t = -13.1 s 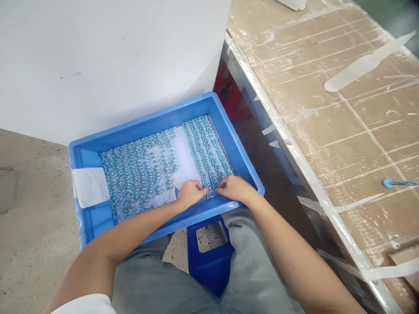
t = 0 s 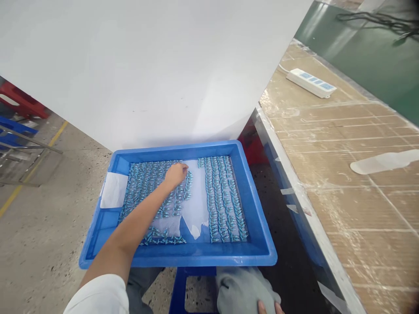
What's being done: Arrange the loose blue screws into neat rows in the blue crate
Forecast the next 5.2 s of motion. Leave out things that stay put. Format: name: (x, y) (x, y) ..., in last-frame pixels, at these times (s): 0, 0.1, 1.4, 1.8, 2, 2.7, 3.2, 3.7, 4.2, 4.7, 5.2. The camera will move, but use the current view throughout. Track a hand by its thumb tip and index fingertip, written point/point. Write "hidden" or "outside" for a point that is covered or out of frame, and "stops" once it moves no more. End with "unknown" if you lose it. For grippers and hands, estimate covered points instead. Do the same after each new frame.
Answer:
small blue screw: (188, 168) (189, 170) (200, 168) hidden hidden hidden hidden hidden hidden hidden hidden
left hand: (186, 171)/(189, 169) (185, 173)/(189, 171) (201, 169)/(198, 171) (186, 185)/(190, 183) (169, 226)/(176, 226) (195, 311)/(206, 295) (194, 301)/(204, 291) (194, 299)/(201, 285) (195, 298)/(205, 284) (194, 296)/(200, 281) (194, 297)/(203, 283)

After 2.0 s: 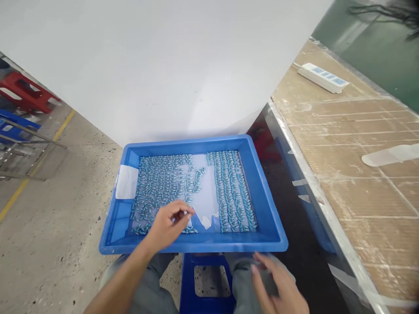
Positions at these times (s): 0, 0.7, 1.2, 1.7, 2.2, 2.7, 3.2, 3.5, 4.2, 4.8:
left hand: (188, 214)/(193, 215) (206, 295)/(215, 281) (206, 286)/(214, 278) (206, 284)/(211, 272) (206, 284)/(214, 272) (205, 282)/(209, 268) (205, 282)/(213, 271) (206, 283)/(212, 270) (205, 281)/(211, 270) (205, 280)/(207, 267)
right hand: (253, 271)/(256, 254) (207, 173)/(209, 174) (205, 171)/(207, 172) (207, 172)/(209, 173) (212, 169)/(214, 171) (211, 167)/(213, 170) (205, 176)/(206, 174) (208, 173)/(208, 174) (210, 166)/(211, 166) (207, 168)/(211, 169)

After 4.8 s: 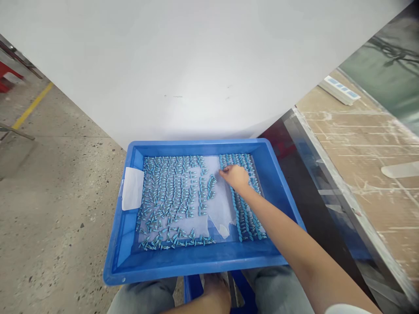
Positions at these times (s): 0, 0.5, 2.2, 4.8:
right hand: (221, 171)/(224, 172) (216, 178)/(216, 177) (223, 177)/(224, 177) (218, 185)/(217, 184)

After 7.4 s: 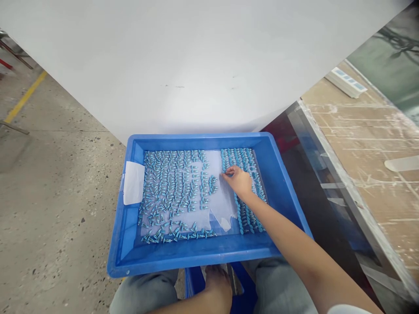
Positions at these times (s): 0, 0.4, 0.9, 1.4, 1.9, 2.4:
small blue screw: hidden hidden hidden (212, 177) (212, 177) (225, 178)
right hand: (224, 175)/(228, 172) (229, 178)/(231, 174) (226, 174)/(226, 173) (225, 174)/(227, 171) (214, 177)/(215, 175) (227, 178)/(228, 178)

